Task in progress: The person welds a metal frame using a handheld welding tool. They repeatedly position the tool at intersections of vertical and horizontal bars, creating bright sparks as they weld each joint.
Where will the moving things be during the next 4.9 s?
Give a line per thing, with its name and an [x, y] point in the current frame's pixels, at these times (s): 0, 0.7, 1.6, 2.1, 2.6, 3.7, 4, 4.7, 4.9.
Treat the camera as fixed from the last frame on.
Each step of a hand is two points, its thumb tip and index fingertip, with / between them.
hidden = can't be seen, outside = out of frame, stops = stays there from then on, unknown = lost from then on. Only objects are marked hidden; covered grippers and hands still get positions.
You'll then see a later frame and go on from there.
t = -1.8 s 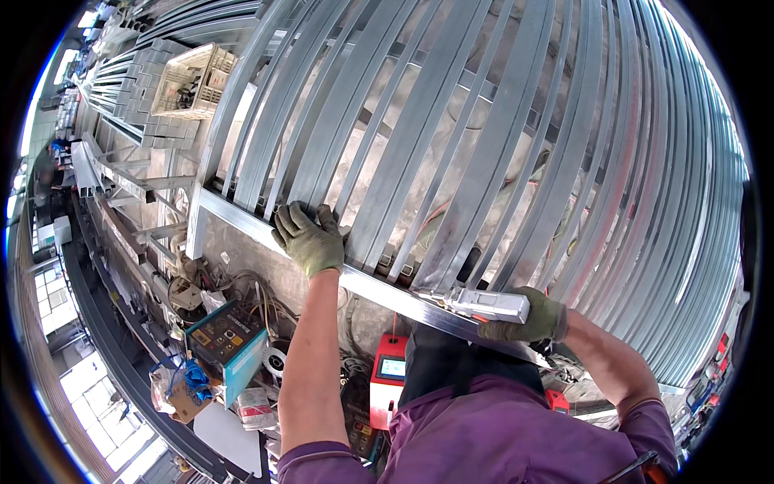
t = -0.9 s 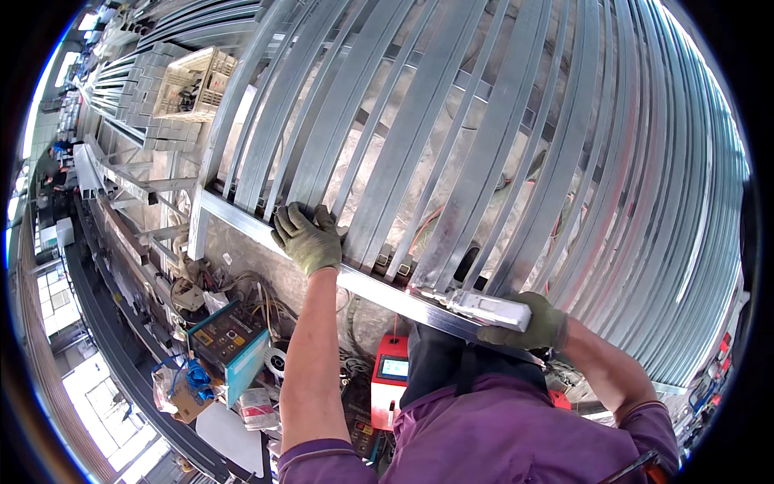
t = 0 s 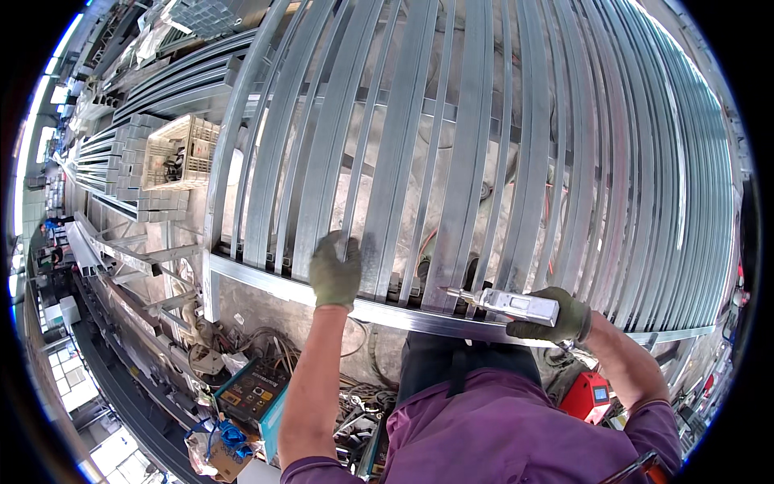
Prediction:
silver handheld laser welding gun: [518, 307] [476, 306] [472, 304] [475, 304] [477, 304] [485, 304] [473, 297] [422, 289] [422, 288]
left hand: [358, 241]/[341, 235] [427, 231]/[412, 236] [428, 233]/[412, 238] [428, 230]/[412, 236] [427, 231]/[411, 235] [390, 224]/[361, 220] [397, 232]/[374, 224] stops
right hand: [513, 337]/[513, 318] [473, 337]/[479, 318] [469, 335]/[478, 310] [471, 335]/[479, 316] [473, 334]/[483, 315] [482, 335]/[486, 315] [470, 327]/[472, 308] [420, 320]/[418, 298] [419, 321]/[418, 299]

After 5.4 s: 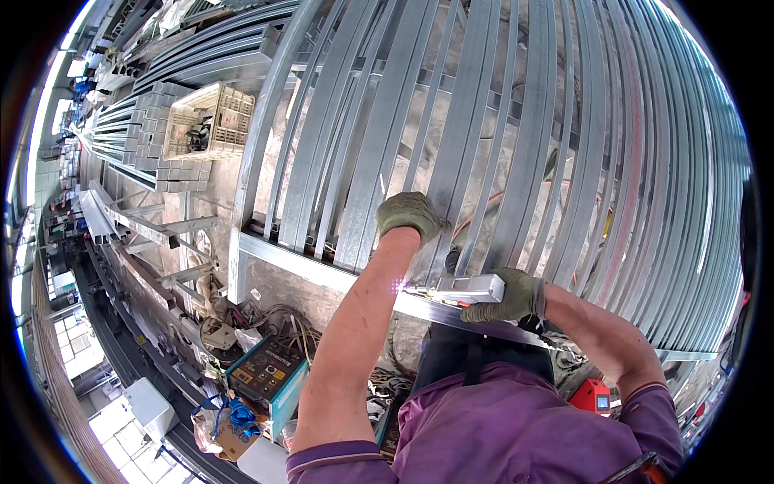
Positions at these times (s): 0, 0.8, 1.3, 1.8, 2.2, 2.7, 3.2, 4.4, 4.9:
silver handheld laser welding gun: [470, 289] [474, 290] [477, 291] [481, 291] [483, 291] [487, 292] [490, 293] [497, 295] [500, 295]
right hand: [467, 323]/[467, 299] [470, 324]/[473, 299] [473, 325]/[477, 300] [477, 325]/[479, 299] [479, 325]/[481, 300] [483, 327]/[484, 300] [485, 328]/[485, 301] [493, 328]/[492, 304] [496, 327]/[496, 307]

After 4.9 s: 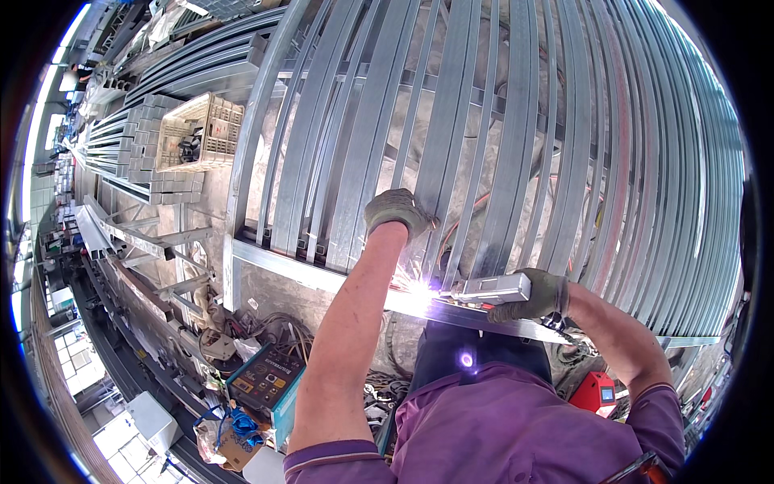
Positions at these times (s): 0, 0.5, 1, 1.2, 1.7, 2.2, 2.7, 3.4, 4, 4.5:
silver handheld laser welding gun: [496, 289] [499, 290] [515, 296] [525, 291] [464, 278] [443, 278] [444, 281] [446, 282] stops
left hand: [440, 224]/[405, 212] [441, 224]/[406, 212] [435, 217]/[403, 208] [400, 199]/[375, 199] [402, 211]/[384, 211] [402, 210]/[384, 210] unknown
right hand: [494, 321]/[493, 301] [497, 322]/[494, 299] [514, 328]/[513, 308] [519, 327]/[517, 304] [455, 310]/[456, 288] [439, 310]/[437, 290] [439, 313]/[437, 290] [441, 314]/[441, 294] [445, 317]/[446, 290] [447, 317]/[448, 294]

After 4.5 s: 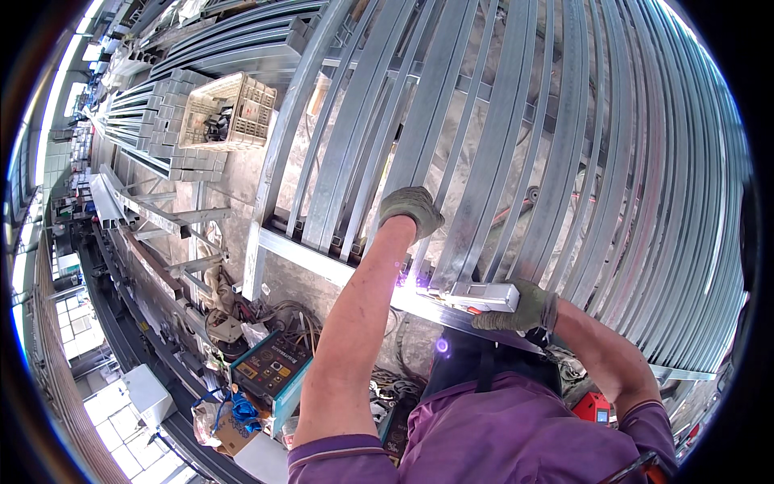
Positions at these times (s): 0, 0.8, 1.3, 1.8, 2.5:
silver handheld laser welding gun: [484, 296] [478, 295] [480, 295] [482, 296] [534, 319]
right hand: [477, 331]/[478, 307] [474, 328]/[468, 303] [476, 327]/[467, 300] [478, 325]/[472, 303] [531, 347]/[526, 323]

